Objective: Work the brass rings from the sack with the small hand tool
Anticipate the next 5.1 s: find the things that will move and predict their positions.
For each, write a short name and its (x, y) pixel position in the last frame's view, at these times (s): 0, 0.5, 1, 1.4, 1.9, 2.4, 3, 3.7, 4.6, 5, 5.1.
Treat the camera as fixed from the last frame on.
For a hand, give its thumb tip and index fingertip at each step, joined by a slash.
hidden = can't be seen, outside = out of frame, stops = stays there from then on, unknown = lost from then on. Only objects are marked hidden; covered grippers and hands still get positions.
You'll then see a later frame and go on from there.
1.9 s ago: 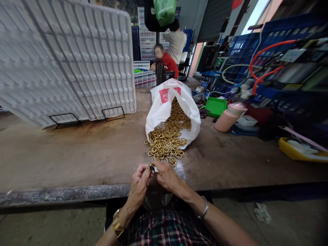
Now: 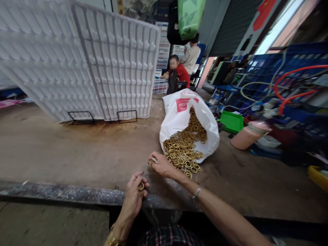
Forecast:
small knife with white-wrapped handle: (154, 160) (164, 172) (166, 175) (169, 180) (163, 186) (162, 188) (177, 175) (172, 176) (168, 179) (168, 182) (164, 185)
small bunch of brass rings: (141, 187) hidden hidden hidden hidden hidden (163, 202) hidden hidden hidden hidden
brass ring: (150, 163) (155, 181) (160, 181) (162, 182) (163, 185) (163, 187) hidden hidden hidden hidden hidden
left hand: (142, 175)/(142, 174) (154, 179)/(153, 185) (162, 180)/(161, 187) (162, 181)/(161, 189) (165, 183)/(162, 190) (165, 188)/(162, 197) (169, 189)/(165, 189) (159, 182)/(157, 181) (161, 182)/(161, 191) stops
right hand: (153, 163)/(150, 161) (157, 177)/(157, 176) (160, 177)/(163, 183) (165, 180)/(164, 184) (165, 188)/(161, 187) (167, 189)/(163, 187) (181, 177)/(179, 172) (167, 179)/(164, 179) (162, 179)/(163, 188) (165, 181)/(162, 184) (165, 187)/(161, 186)

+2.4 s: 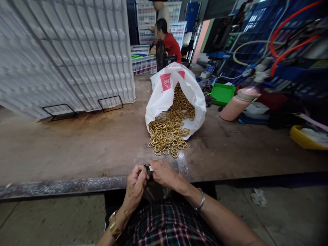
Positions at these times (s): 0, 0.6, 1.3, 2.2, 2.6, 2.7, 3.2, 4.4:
small knife with white-wrapped handle: (149, 168) (164, 155) (156, 156) (152, 160) (154, 162) (150, 166) (149, 167) (146, 152)
small bunch of brass rings: hidden (146, 182) hidden hidden hidden hidden hidden (130, 175)
left hand: (147, 169)/(147, 176) (151, 169)/(149, 169) (141, 164)/(141, 164) (144, 164)/(146, 171) (142, 164)/(144, 170) (143, 163)/(144, 170) (144, 165)/(144, 173) (132, 161)/(132, 167)
right hand: (154, 169)/(150, 168) (168, 156)/(166, 152) (151, 160)/(149, 160) (146, 161)/(148, 169) (150, 162)/(148, 165) (151, 167)/(148, 167) (153, 168)/(149, 165) (149, 153)/(148, 153)

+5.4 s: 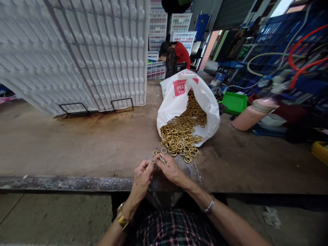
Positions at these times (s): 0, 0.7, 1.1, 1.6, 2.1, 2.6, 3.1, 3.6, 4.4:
small knife with white-wrapped handle: (162, 159) (163, 160) (157, 169) (160, 159) (157, 153) (159, 151) (156, 163) (165, 160) (164, 162)
small bunch of brass rings: (144, 169) hidden hidden (150, 183) (143, 179) (144, 175) hidden hidden (147, 176)
brass ring: (155, 161) (154, 166) (153, 168) (154, 169) hidden hidden hidden hidden hidden
left hand: (153, 163)/(153, 168) (154, 165)/(154, 170) (152, 166)/(152, 170) (152, 170)/(151, 175) (146, 168)/(146, 168) (148, 164)/(147, 164) unknown
right hand: (156, 160)/(155, 164) (155, 161)/(154, 166) (159, 170)/(155, 171) (166, 163)/(161, 159) (158, 155)/(158, 153) (164, 155)/(158, 151) (159, 167)/(152, 164) (159, 161)/(158, 165) (157, 163)/(158, 169)

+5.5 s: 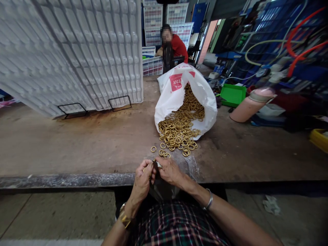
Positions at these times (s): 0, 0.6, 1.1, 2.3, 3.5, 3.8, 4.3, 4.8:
small knife with white-wrapped handle: (158, 165) (156, 165) (153, 147) (157, 153) (155, 164) (154, 164) (158, 157) (156, 158)
small bunch of brass rings: (144, 170) (144, 174) (143, 177) (143, 165) (142, 168) (142, 170) (140, 175) (140, 174)
brass ring: (154, 162) (152, 165) (147, 166) hidden hidden hidden hidden hidden
brass ring: hidden hidden hidden (150, 157) (152, 161) (151, 162) (147, 165) hidden
brass ring: hidden hidden hidden hidden hidden hidden (152, 157) (149, 164)
left hand: (153, 162)/(153, 167) (153, 166)/(153, 173) (146, 164)/(147, 166) (150, 157)/(151, 160) (152, 161)/(151, 166) (151, 161)/(151, 167) (148, 165)/(148, 171) (148, 165)/(149, 170)
right hand: (159, 166)/(156, 167) (161, 166)/(157, 164) (154, 150)/(154, 147) (152, 152)/(152, 157) (157, 165)/(154, 165) (157, 166)/(153, 164) (154, 157)/(152, 161) (148, 159)/(151, 167)

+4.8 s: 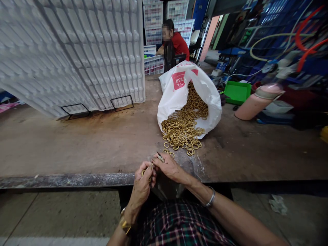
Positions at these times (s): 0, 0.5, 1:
small knife with white-wrapped handle: (160, 157) (158, 165) (156, 167)
right hand: (152, 159)/(156, 166) (158, 165)/(155, 166) (159, 168)/(156, 167)

